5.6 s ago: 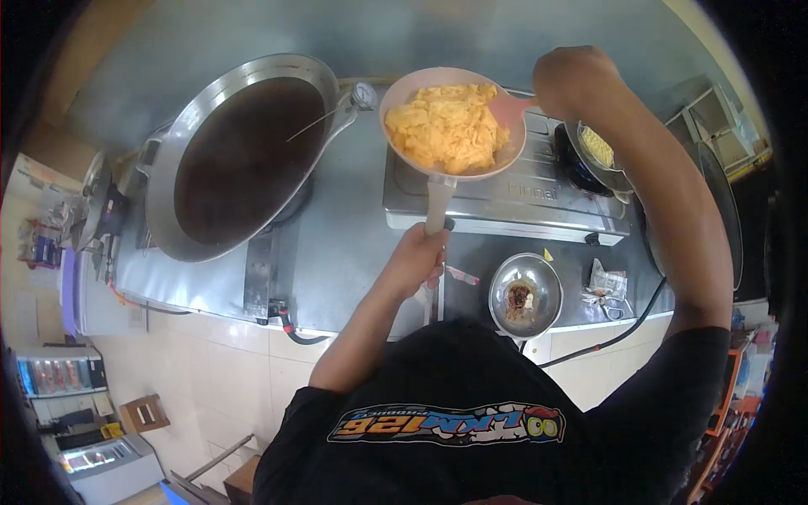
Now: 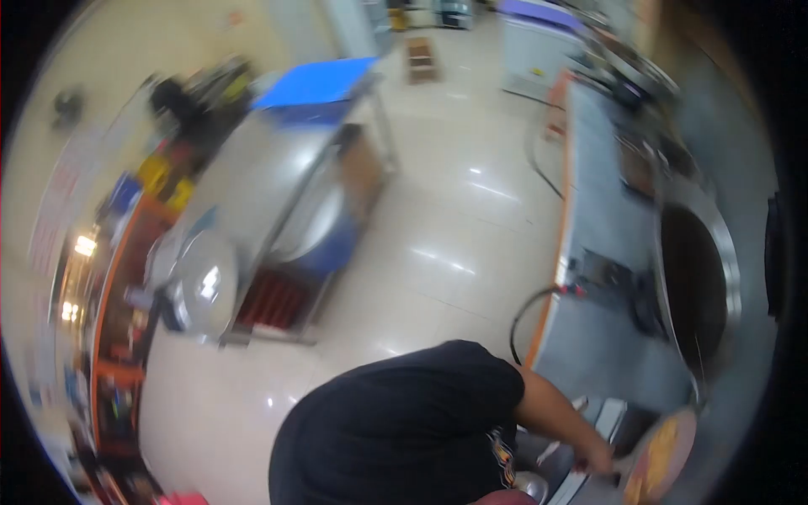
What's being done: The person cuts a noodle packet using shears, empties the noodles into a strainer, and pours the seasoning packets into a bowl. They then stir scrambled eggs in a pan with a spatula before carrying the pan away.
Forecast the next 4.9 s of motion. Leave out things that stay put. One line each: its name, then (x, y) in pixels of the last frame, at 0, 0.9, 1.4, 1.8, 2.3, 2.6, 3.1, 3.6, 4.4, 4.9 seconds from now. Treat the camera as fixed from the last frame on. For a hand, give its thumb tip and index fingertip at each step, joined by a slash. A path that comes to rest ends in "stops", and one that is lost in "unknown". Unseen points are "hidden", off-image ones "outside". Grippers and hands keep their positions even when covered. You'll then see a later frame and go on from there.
pink spatula with wooden handle: hidden (682, 438) (679, 476) (661, 482) (668, 479) (640, 490) (646, 475) (652, 504) (641, 495) (659, 488)

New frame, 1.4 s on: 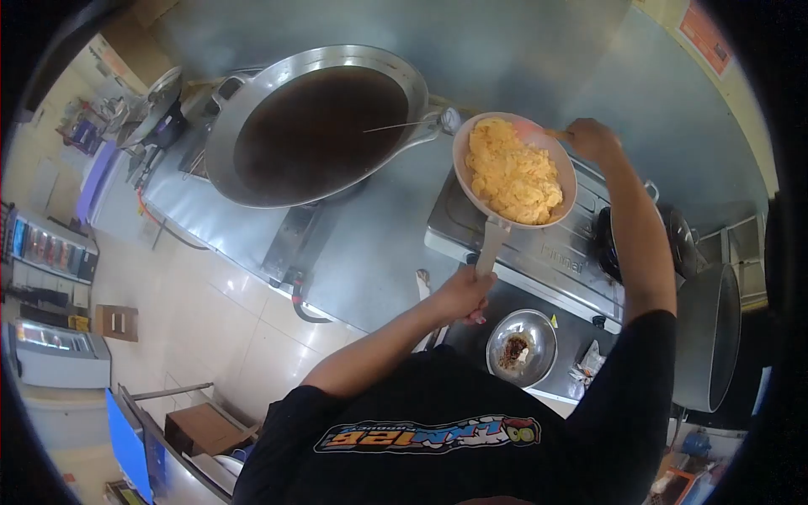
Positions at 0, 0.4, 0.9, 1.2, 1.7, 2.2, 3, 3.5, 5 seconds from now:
pink spatula with wooden handle: (540, 133) (535, 180) (533, 171) (536, 217) (518, 208) (566, 188) (546, 208) (544, 180) (531, 135)
right hand: (567, 136)/(572, 136) (575, 197)/(565, 182) (579, 197)/(578, 194) (582, 231)/(581, 228) (563, 227)/(561, 224) (585, 189)/(591, 187) (572, 258)/(573, 231) (582, 204)/(579, 199) (557, 139)/(560, 140)

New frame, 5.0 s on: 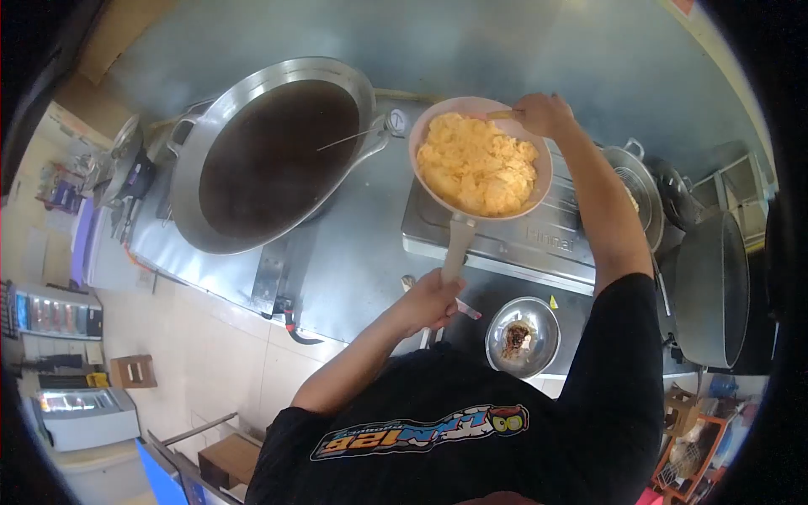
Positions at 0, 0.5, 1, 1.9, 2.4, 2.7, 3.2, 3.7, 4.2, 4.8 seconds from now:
pink spatula with wooden handle: (492, 116) (504, 153) (505, 168) (461, 188) (510, 196) (508, 189) (517, 159) (524, 166) (500, 209) (519, 177)
right hand: (522, 115)/(525, 115) (573, 166)/(558, 148) (549, 190)/(535, 171) (502, 212)/(504, 208) (551, 202)/(551, 197) (560, 210)/(553, 199) (559, 165)/(566, 163) (545, 183)/(546, 176) (550, 269)/(542, 237) (562, 201)/(544, 186)

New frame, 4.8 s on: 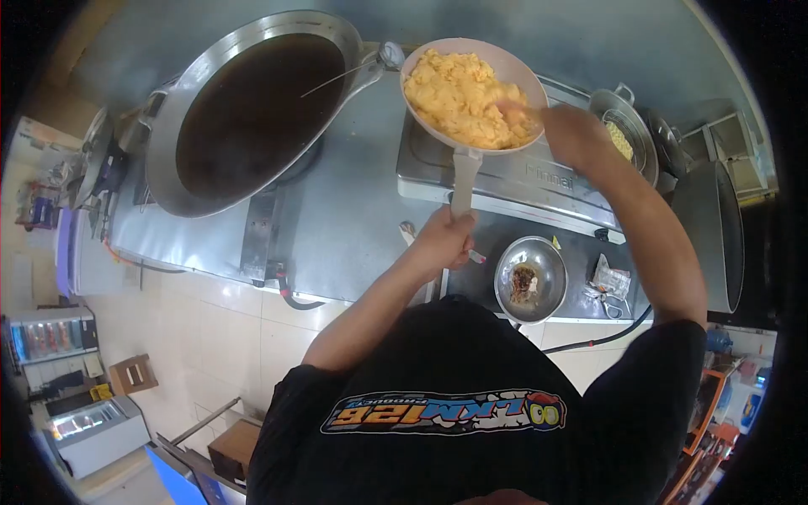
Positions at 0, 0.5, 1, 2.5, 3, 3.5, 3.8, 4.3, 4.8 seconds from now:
pink spatula with wooden handle: (520, 109) (509, 63) (524, 91) (493, 99) (469, 94) (521, 100) (504, 110) (511, 91) (513, 70)
left hand: (476, 213)/(469, 224) (465, 214)/(459, 224) (457, 209)/(450, 222) (471, 213)/(465, 222) stops
right hand: (567, 131)/(546, 117) (536, 63)/(543, 66) (557, 101)/(550, 91) (546, 109)/(547, 111) (522, 115)/(508, 95) (577, 120)/(559, 104) (552, 126)/(535, 111) (558, 105)/(541, 92) (528, 74)/(510, 65)

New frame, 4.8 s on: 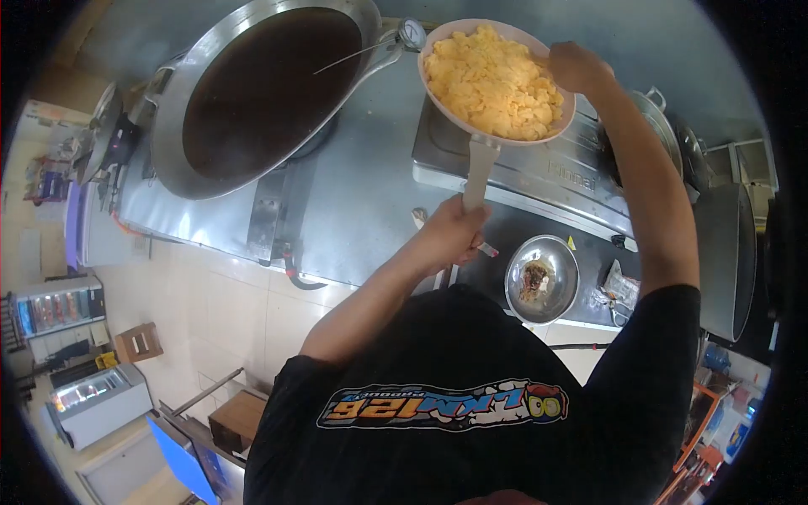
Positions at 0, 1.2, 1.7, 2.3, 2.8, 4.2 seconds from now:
pink frying pan with scrambled eggs: (496, 82) (509, 76) (487, 98) (468, 97) (469, 83) (464, 118)
pink spatula with wooden handle: (543, 59) (488, 69) (561, 53) (569, 122) (535, 88) (550, 130)
right hand: (559, 66)/(540, 54) (547, 62)/(526, 49) (608, 65)/(604, 59) (571, 121)/(606, 117) (557, 88)/(574, 95) (604, 185)/(582, 142)

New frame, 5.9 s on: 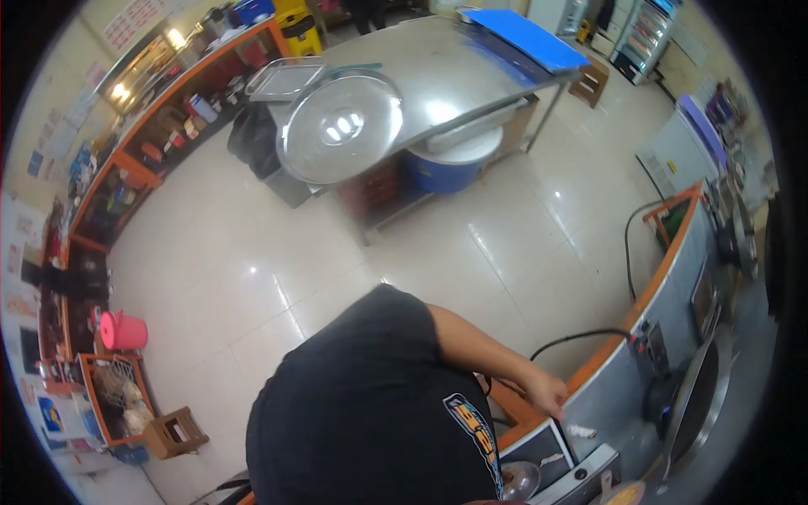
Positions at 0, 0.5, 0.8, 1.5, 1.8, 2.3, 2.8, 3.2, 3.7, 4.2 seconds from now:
large round steel lid: (340, 126) (340, 126) (343, 125) (413, 79) (408, 84) (399, 77) stops
rectangular steel tray: (285, 83) (285, 83) (285, 83) (284, 81) (287, 84) (255, 103) (273, 79) (278, 83) (269, 89) (275, 100)
rectangular wire mesh basket: (285, 80) (285, 80) (285, 80) (283, 78) (286, 81) (252, 97) (302, 56) (314, 58) (317, 62) (265, 66)

